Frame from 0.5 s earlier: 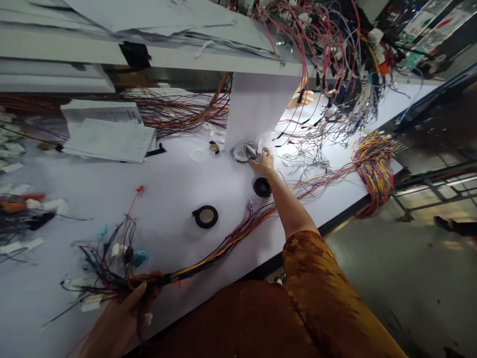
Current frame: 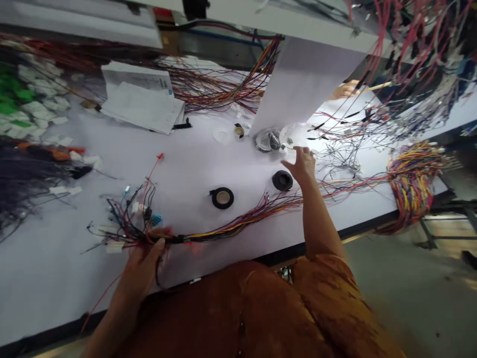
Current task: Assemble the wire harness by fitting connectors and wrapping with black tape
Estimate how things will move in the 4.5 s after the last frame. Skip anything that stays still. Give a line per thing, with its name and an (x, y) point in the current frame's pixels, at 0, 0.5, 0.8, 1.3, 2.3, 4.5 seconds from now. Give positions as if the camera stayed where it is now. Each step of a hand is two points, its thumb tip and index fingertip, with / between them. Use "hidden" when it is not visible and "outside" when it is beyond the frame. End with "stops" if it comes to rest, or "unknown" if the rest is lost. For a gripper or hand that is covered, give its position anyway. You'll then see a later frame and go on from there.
multicolored wire harness: (227, 230) (222, 240) (223, 237) (211, 214) (208, 226) (211, 239)
all-black tape roll: (282, 181) (258, 161) (237, 141) stops
strip of black tape: (177, 239) (171, 252) (177, 248) (178, 223) (186, 232) (178, 238)
left hand: (169, 238)/(166, 231) (114, 326)/(116, 321) (174, 259)/(180, 247) (170, 228)/(169, 226) (163, 231)/(169, 227) (168, 254)/(178, 250)
right hand: (282, 163)/(291, 150) (257, 169)/(255, 156) (235, 157)/(235, 143) (198, 199)/(196, 195) (178, 227)/(181, 227) (176, 236)/(186, 236)

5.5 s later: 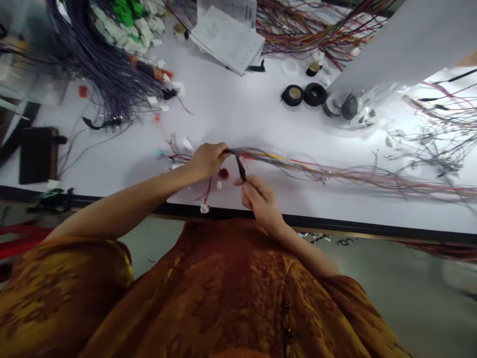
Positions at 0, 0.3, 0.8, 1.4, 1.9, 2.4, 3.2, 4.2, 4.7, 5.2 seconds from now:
multicolored wire harness: (274, 159) (274, 159) (292, 153) (268, 147) (268, 147) (282, 151) (292, 169) (286, 162) (276, 156) (286, 146)
strip of black tape: (241, 167) (294, 143) (243, 151) (174, 83) outside hidden hidden hidden hidden hidden
left hand: (231, 157)/(231, 160) (230, 159)/(232, 150) (250, 138)/(250, 127) (158, 84)/(165, 86) unknown
right hand: (243, 183)/(236, 187) (286, 165)/(272, 163) (245, 157)/(235, 149) (186, 86)/(182, 86) (210, 114)/(204, 113) (265, 152)/(256, 155) (366, 184)/(360, 180) (326, 160)/(320, 154) (305, 142)/(303, 145) (304, 150)/(304, 150)

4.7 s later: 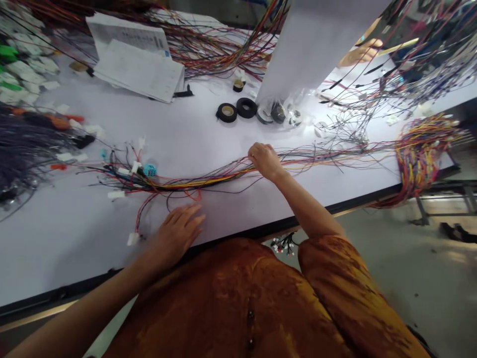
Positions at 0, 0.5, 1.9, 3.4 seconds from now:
multicolored wire harness: (227, 175) (230, 165) (239, 168) (243, 148)
red wires with white connector: hidden hidden (247, 188) outside
left hand: (200, 226)/(205, 217) (202, 175)/(201, 164) (195, 183)/(203, 182) (209, 162)/(211, 153)
right hand: (250, 154)/(250, 157) (251, 162)/(251, 161) (255, 187)/(249, 186) outside

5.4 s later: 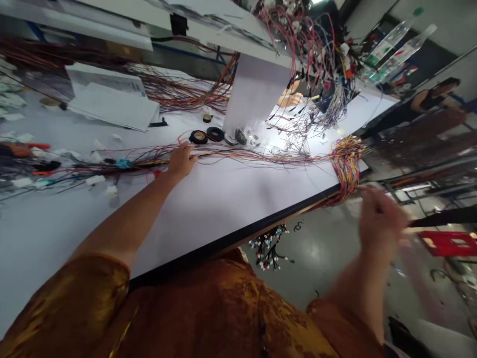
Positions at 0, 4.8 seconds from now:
multicolored wire harness: (220, 153) (233, 173)
red wires with white connector: (376, 191) (227, 208)
bunch of thin gray wires: (294, 141) (290, 125)
left hand: (200, 156)/(197, 148) (201, 174)/(199, 176)
right hand: (365, 194)/(355, 192) (294, 121)/(284, 123)

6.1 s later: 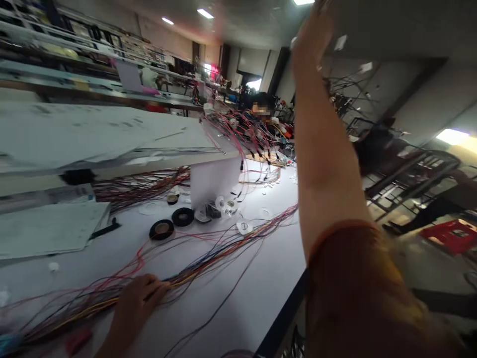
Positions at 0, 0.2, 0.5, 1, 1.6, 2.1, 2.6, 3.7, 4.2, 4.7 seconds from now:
multicolored wire harness: (209, 261) (201, 264) (201, 264) (203, 266) (189, 278) (189, 279) (188, 281) (162, 294) (157, 308) (150, 317)
red wires with white connector: (216, 313) (216, 313) (216, 313) (216, 313) (216, 313) (216, 313) (216, 313) (216, 313) (216, 313) outside
white paper ring: (244, 227) (244, 227) (244, 227) (243, 228) (244, 220) (265, 212) (260, 206) hidden hidden hidden
left hand: (168, 287)/(167, 289) (167, 284)/(168, 286) (166, 283)/(169, 284) (167, 284)/(167, 283) (146, 306)/(148, 303) (145, 306)/(148, 304) (145, 307)/(149, 303) (142, 306)/(148, 305) (120, 328)/(129, 315) outside

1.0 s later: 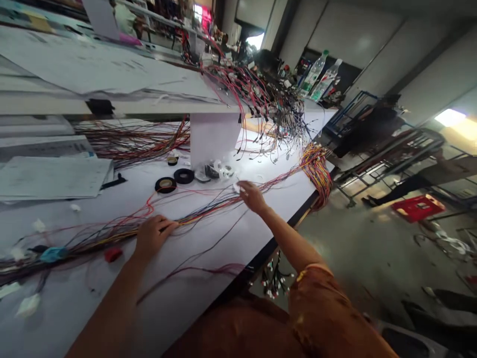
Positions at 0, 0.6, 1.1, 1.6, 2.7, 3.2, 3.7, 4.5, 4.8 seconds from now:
multicolored wire harness: (205, 211) (194, 217) (194, 217) (193, 219) (174, 225) (172, 230) (168, 236) (168, 236) (168, 228)
red wires with white connector: (195, 268) (195, 268) (195, 268) (195, 268) (195, 268) (195, 268) (183, 274) (179, 294) (179, 294)
white paper ring: (238, 187) (239, 184) (259, 177) (254, 172) hidden hidden hidden hidden hidden
left hand: (176, 222)/(176, 223) (161, 235)/(162, 235) (161, 234)/(163, 235) (160, 235)/(163, 234) (158, 234)/(162, 235) (145, 243)/(150, 238) (105, 354)/(113, 347) (75, 341)/(83, 327) (102, 276)/(96, 266)
right hand: (241, 189)/(236, 183) (243, 182)/(243, 181) (258, 172)/(261, 170) (255, 171)/(257, 169) (178, 174)/(177, 173) (184, 196)/(181, 195) (203, 270)/(198, 261) (235, 214)/(233, 213) (195, 218)/(193, 217)

